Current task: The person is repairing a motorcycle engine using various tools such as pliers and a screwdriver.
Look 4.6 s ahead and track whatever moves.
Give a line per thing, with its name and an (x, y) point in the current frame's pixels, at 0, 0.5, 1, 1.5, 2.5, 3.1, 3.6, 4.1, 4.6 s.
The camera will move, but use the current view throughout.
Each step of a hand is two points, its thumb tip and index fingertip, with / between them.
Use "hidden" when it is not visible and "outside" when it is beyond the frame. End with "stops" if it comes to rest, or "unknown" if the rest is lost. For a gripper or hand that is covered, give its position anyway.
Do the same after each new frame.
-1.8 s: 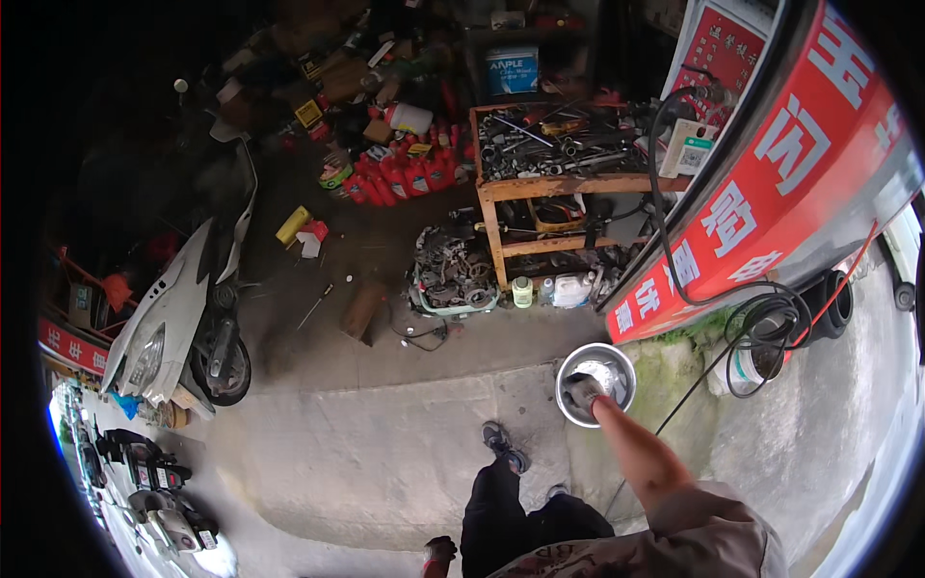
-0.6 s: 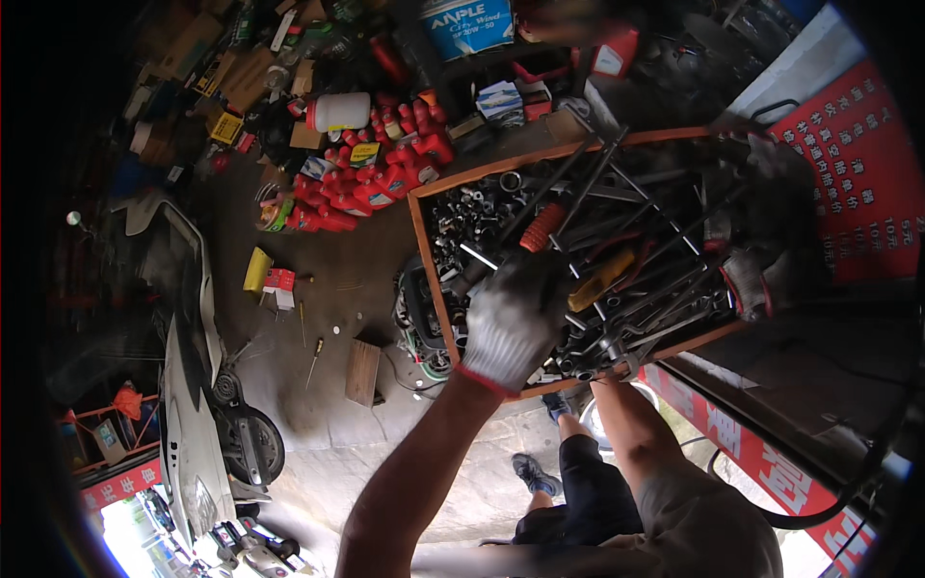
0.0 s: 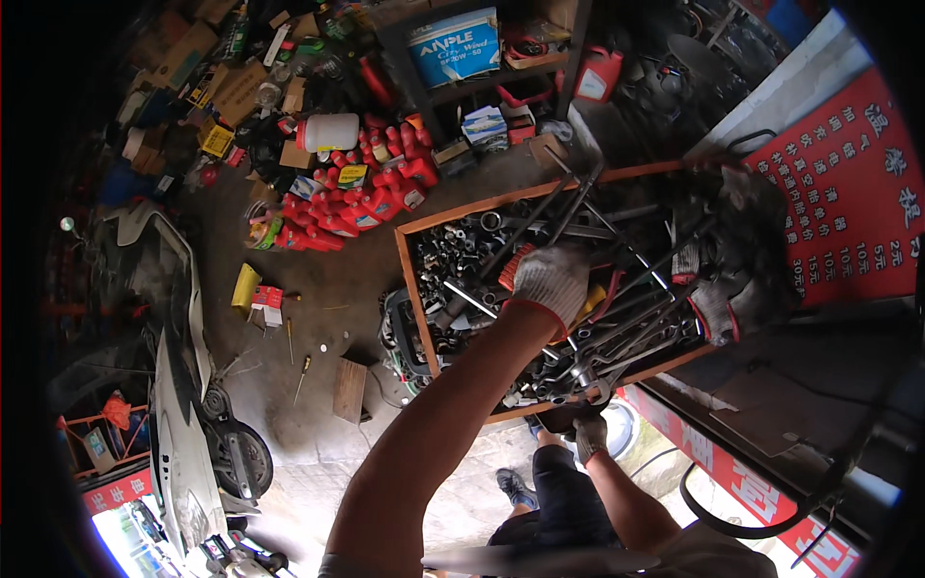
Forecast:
brown tool tray: (564, 418) (549, 423) (448, 512) outside outside outside outside outside outside
pink-handled needle-nose pliers: hidden (393, 403) outside outside (625, 555) outside outside outside outside
left hand: (581, 283)/(575, 269) (400, 428)/(390, 421) outside outside (618, 556)/(617, 553) outside outside outside outside
right hand: (574, 416)/(571, 413) (585, 433)/(584, 429) (499, 481)/(493, 470) (415, 570)/(416, 565) outside outside outside outside outside

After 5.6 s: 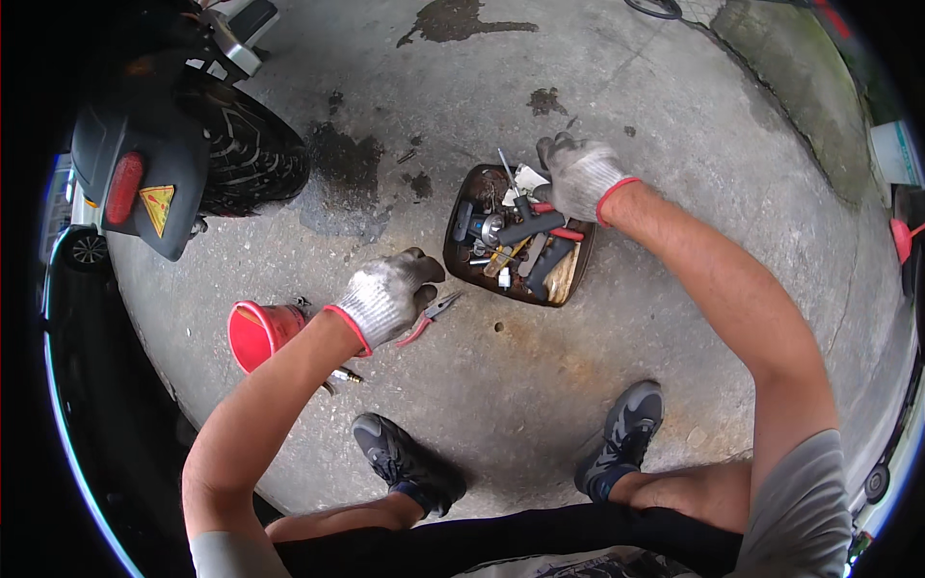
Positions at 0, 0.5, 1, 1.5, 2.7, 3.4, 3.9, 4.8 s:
packet of tire plug strips: (525, 185) (529, 215) (515, 263) (531, 378) (535, 365) (527, 341) (531, 343) (537, 329)
left hand: (425, 293)/(436, 275) (505, 236)/(496, 209) (498, 257)/(507, 241) (523, 347)/(522, 337) (541, 331)/(541, 322) (525, 314)/(522, 295) (532, 308)/(522, 308) (524, 287)/(522, 290)
right hand: (550, 185)/(555, 165) (559, 225)/(562, 193) (547, 269)/(545, 236) (545, 360)/(549, 352) (551, 324)/(544, 329) (550, 299)/(545, 300) (544, 300)/(544, 290) (547, 292)/(539, 277)

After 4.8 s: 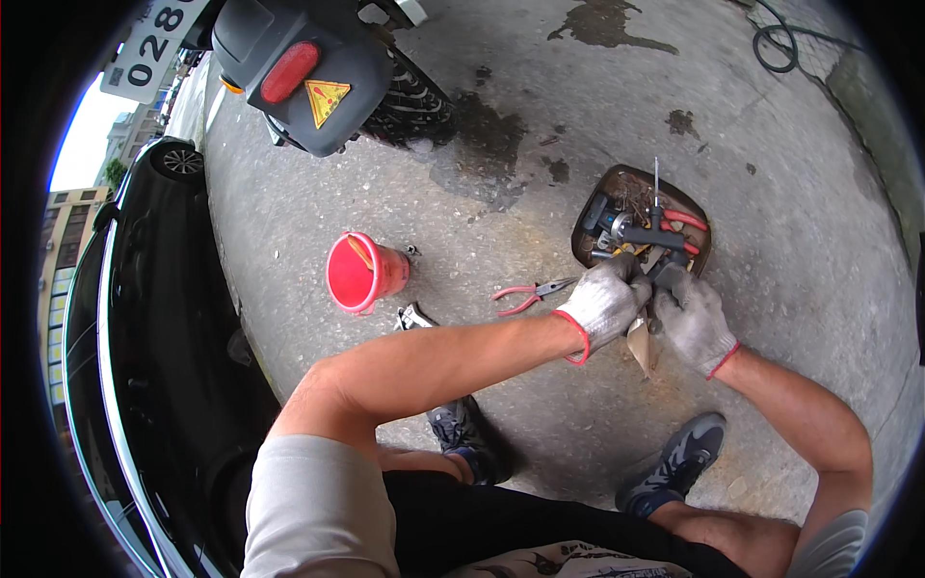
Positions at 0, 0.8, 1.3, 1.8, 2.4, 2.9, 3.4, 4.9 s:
packet of tire plug strips: (640, 329) (645, 314) (646, 288) (648, 292) (665, 309) (650, 299) (635, 335) (513, 378)
left hand: (641, 285)/(637, 288) (639, 265)/(638, 269) (628, 241)/(633, 249) (626, 247)/(630, 256) (652, 293)/(661, 251) (635, 304)/(631, 284) (623, 316)/(625, 295) (523, 352)/(530, 330)
right hand: (661, 294)/(657, 279) (659, 285)/(658, 277) (657, 252)/(652, 250) (643, 277)/(657, 246) (660, 274)/(635, 265) (650, 281)/(647, 270) (633, 311)/(625, 295) (572, 378)/(580, 369)

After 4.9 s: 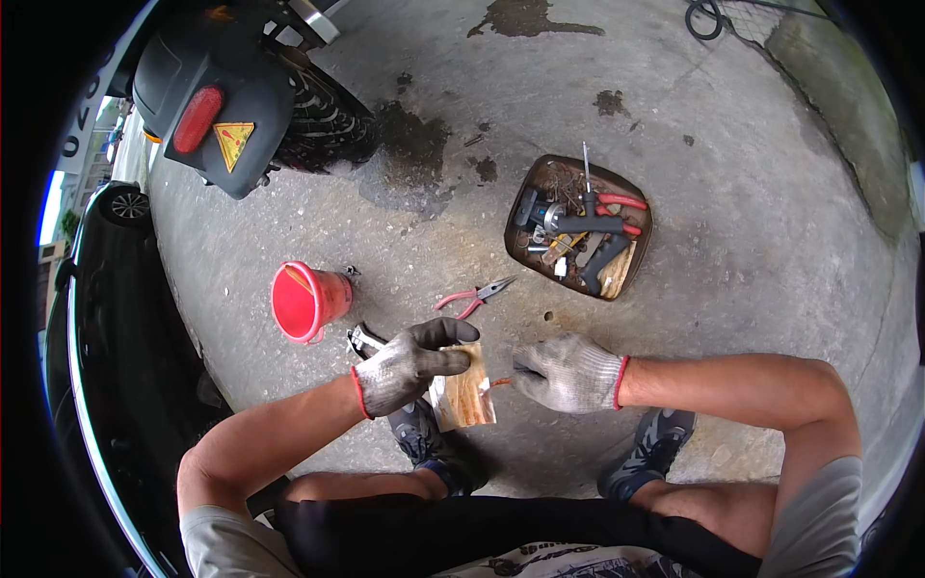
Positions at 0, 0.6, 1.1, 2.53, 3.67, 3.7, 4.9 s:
pink-handled needle-nose pliers: (476, 296) (476, 296) (476, 296) (460, 300) (494, 300) (495, 301) (457, 324)
packet of tire plug strips: (462, 389) (455, 363) (446, 370) (433, 355) (418, 350) (415, 350) (425, 350)
single brown tire plug strip: (500, 383) (477, 340) (459, 352) (457, 349) (438, 324) (435, 323) (447, 325)
left hand: (467, 361)/(474, 337) (430, 355)/(456, 339) (420, 345)/(440, 333) (459, 353)/(451, 359) (433, 337)/(434, 328) (429, 334)/(432, 325) (440, 328)/(448, 330)
right hand: (523, 380)/(530, 369) (492, 337)/(496, 329) (480, 347)/(484, 337) (490, 315)/(477, 296) (498, 313)/(494, 304) (499, 313)/(496, 302) (471, 341)/(484, 327)

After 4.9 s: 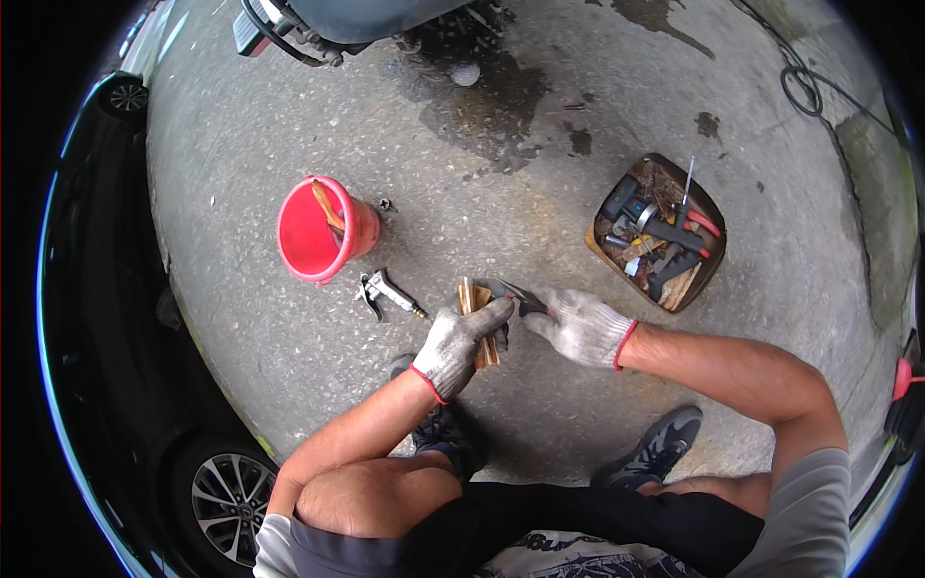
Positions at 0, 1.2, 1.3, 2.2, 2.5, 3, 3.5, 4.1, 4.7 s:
pink-handled needle-nose pliers: (528, 301) (582, 310) (588, 324) (573, 374) stops
packet of tire plug strips: (478, 322) (486, 282) (483, 283) (503, 302) (505, 298) (505, 293) (508, 298) (498, 293) (508, 301)
single brown tire plug strip: (512, 299) hidden hidden hidden hidden (543, 283) hidden hidden (541, 297)
black pistol-grip plug insertion tool: (671, 270) (671, 270) (671, 270) (669, 266) (676, 280) (601, 313) (584, 319) (590, 352) (595, 354)
left hand: (506, 300)/(509, 303) (511, 267)/(510, 274) (508, 270)/(506, 278) (534, 295)/(530, 296) (538, 291)/(533, 294) (540, 287)/(536, 287) (543, 296)/(538, 297) (531, 288)/(530, 291) (542, 305)/(538, 306)
right hand: (532, 321)/(540, 307) (570, 338)/(573, 337) (589, 346)/(595, 317) (668, 266)/(675, 247) (679, 260)/(677, 237) (578, 288)/(576, 279) (558, 290)/(565, 282) (565, 329)/(567, 313) (565, 348)/(559, 325)

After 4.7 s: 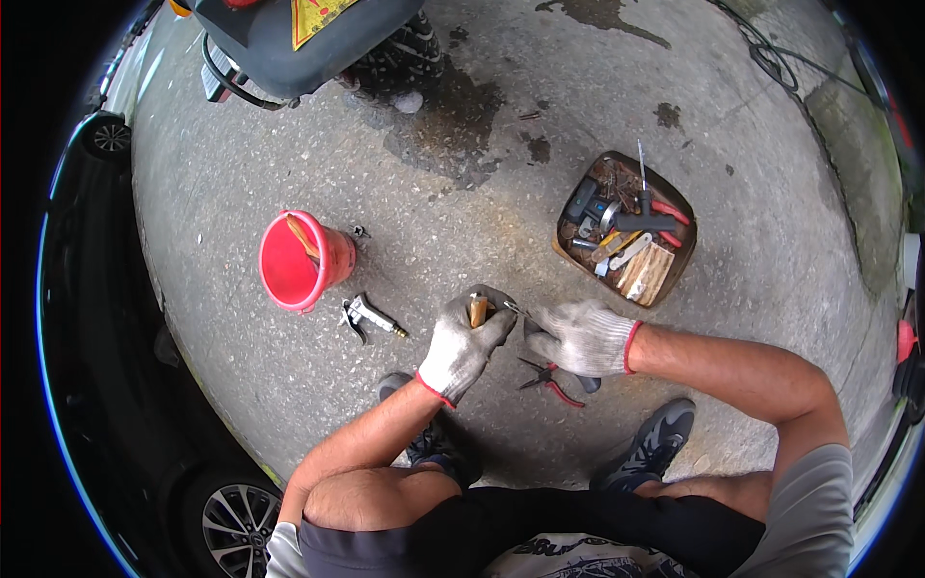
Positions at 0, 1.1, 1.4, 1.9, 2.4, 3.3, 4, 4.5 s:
black pistol-grip plug insertion tool: (569, 357) (572, 369) (570, 367) (569, 367) (560, 367) (563, 374) (553, 370) (581, 340)
left hand: (511, 314)/(509, 315) (512, 313)/(512, 318) (514, 316)/(514, 317) (518, 322)/(520, 318) (511, 318)/(514, 316) (516, 318)/(516, 323) (507, 302)/(511, 314) (494, 294)/(503, 299)
right hand: (540, 353)/(532, 332) (538, 364)/(534, 352) (541, 358)/(538, 340) (539, 356)/(540, 342) (527, 349)/(528, 330) (518, 346)/(521, 331) (518, 344)/(522, 327) (670, 221)/(663, 195)

